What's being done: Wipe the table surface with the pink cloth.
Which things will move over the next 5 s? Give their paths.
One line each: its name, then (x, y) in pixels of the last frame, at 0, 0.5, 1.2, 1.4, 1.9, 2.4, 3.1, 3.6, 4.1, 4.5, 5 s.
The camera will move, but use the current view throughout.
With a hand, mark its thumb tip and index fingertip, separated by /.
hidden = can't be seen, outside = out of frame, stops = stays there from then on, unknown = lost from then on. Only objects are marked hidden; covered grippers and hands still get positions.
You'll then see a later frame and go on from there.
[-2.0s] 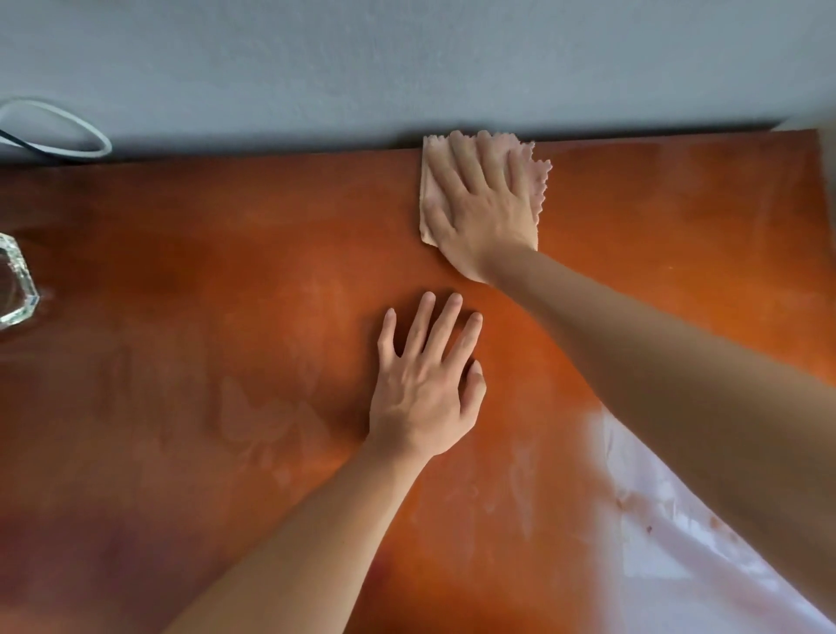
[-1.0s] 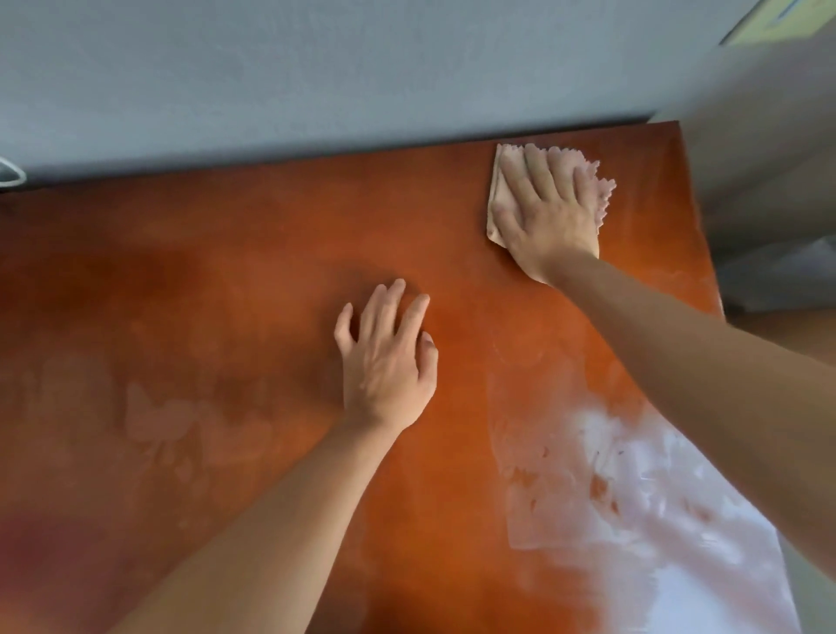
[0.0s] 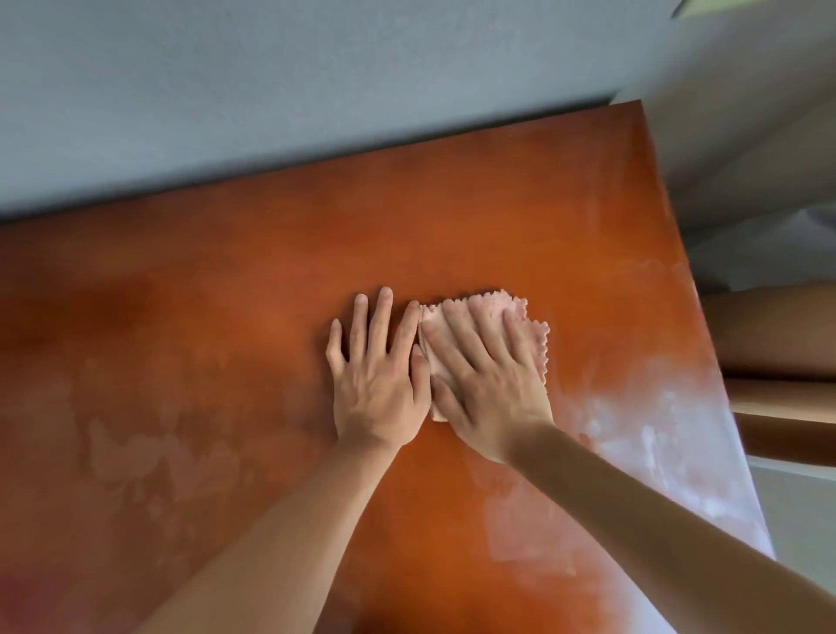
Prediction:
pink cloth with zigzag edges: (483, 357) (496, 213) (521, 425) (519, 414) (510, 359) (525, 475) (533, 583) outside (623, 621) (641, 613) (602, 429)
left hand: (411, 347)/(406, 305) (411, 347)/(406, 303) (414, 345)/(404, 303) (412, 348)/(407, 303) (437, 479)/(427, 431) (444, 546)/(436, 488) (449, 586)/(440, 517) (442, 598)/(439, 526) (493, 579)/(490, 519) (536, 519)/(526, 467) (535, 521)/(527, 468)
right hand: (437, 378)/(435, 324) (451, 229)/(451, 177) (474, 441)/(476, 381) (471, 430)/(472, 372) (461, 375)/(465, 317) (474, 491)/(479, 425) (481, 592)/(488, 522) outside/(464, 575) (574, 625)/(574, 563) (592, 622)/(590, 553) (552, 445)/(553, 383)

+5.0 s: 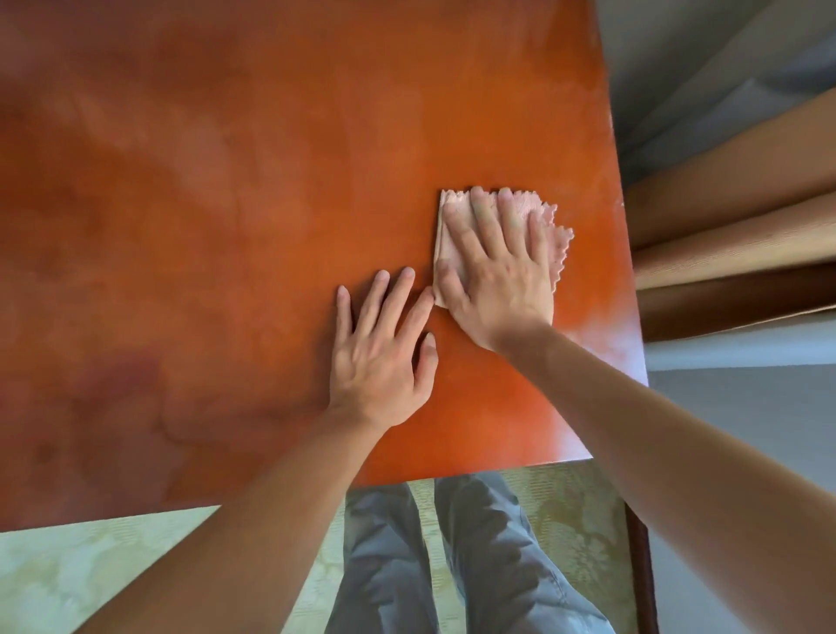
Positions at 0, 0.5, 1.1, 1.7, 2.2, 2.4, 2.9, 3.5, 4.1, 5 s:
pink cloth with zigzag edges: (499, 250) (499, 302) (490, 240) (476, 32) outside outside outside (546, 28) (522, 120) (571, 243)
left hand: (424, 334)/(424, 288) (423, 333)/(421, 288) (401, 253)/(397, 216) (401, 146)/(398, 110) (398, 152)/(395, 124) (399, 153)/(397, 122) (403, 143)/(399, 111) (400, 141)/(394, 106) (401, 145)/(393, 105) (478, 252)/(474, 218)
right hand: (447, 259)/(458, 205) (453, 317)/(455, 263) (439, 253)/(447, 202) (426, 39)/outside (319, 6)/outside (312, 5)/outside outside (497, 31)/outside (470, 130)/(479, 85) (523, 252)/(528, 201)

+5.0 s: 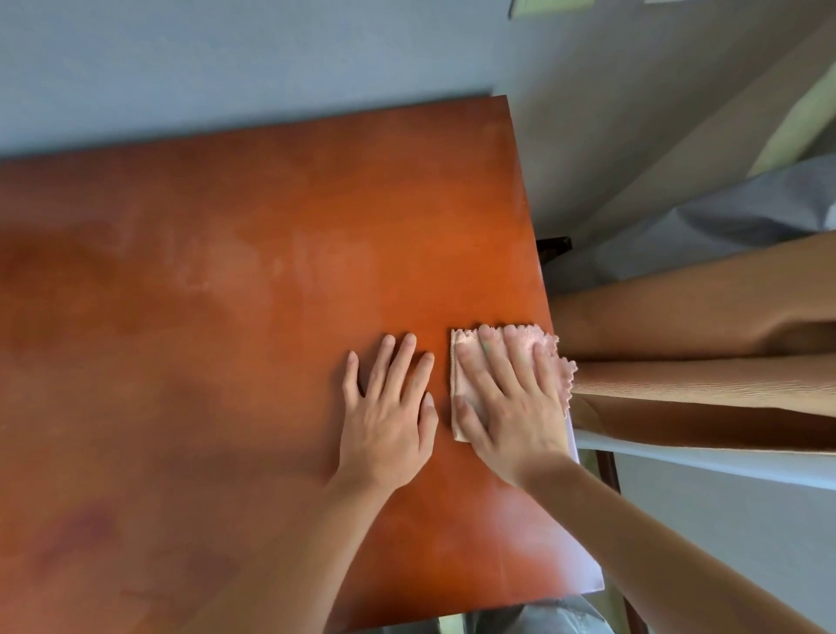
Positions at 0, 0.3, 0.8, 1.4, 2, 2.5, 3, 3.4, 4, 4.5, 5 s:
pink cloth with zigzag edges: (509, 384) (497, 279) (491, 202) (527, 343) (513, 322) (506, 438) (412, 460) (419, 528) (563, 521) (509, 430) (434, 399)
left hand: (424, 393)/(423, 355) (424, 395)/(422, 355) (424, 395)/(422, 354) (424, 395)/(422, 353) (422, 394)/(422, 353) (380, 420)/(385, 382) (339, 478)/(353, 432) (352, 482)/(371, 441) (438, 476)/(444, 434) (438, 478)/(439, 430) (365, 479)/(373, 428)
right hand: (465, 394)/(469, 342) (456, 289)/(460, 245) (450, 212)/(454, 167) (480, 357)/(489, 302) (469, 328)/(482, 279) (462, 437)/(482, 385) (362, 464)/(380, 409) (371, 538)/(381, 481) (517, 520)/(539, 464) (460, 434)/(477, 379) (389, 407)/(405, 350)

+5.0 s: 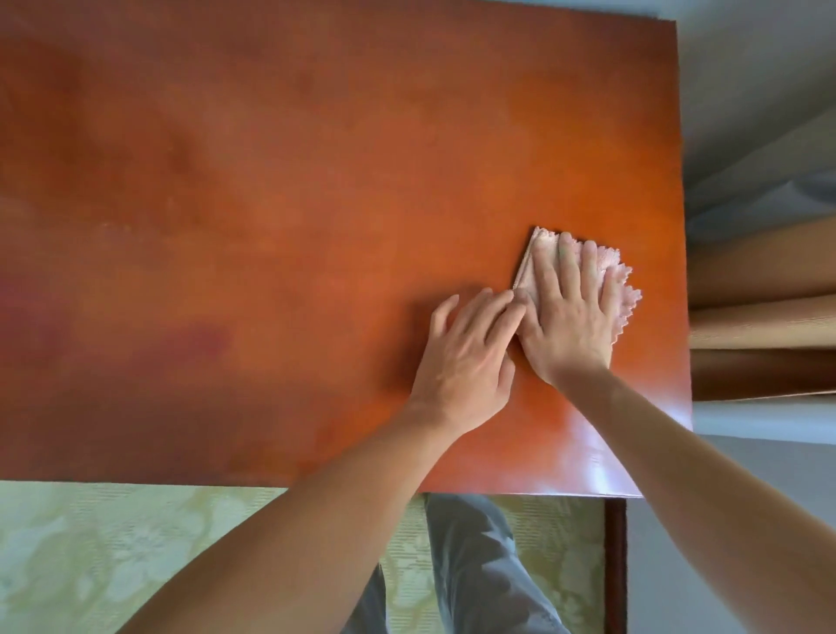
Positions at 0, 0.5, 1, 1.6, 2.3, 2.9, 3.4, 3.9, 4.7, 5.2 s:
pink cloth with zigzag edges: (573, 288) (219, 277) (90, 194) (15, 191) outside (145, 227) (176, 53) (132, 199) outside outside
left hand: (494, 349)/(511, 302) (115, 327)/(123, 288) outside outside outside (42, 258)/(51, 223) (72, 255)/(73, 219) (74, 261)/(77, 225) outside outside
right hand: (525, 288)/(547, 240) (168, 294)/(188, 238) (40, 216)/(45, 162) outside outside (97, 254)/(110, 208) (128, 65)/(139, 19) (84, 219)/(93, 171) outside outside

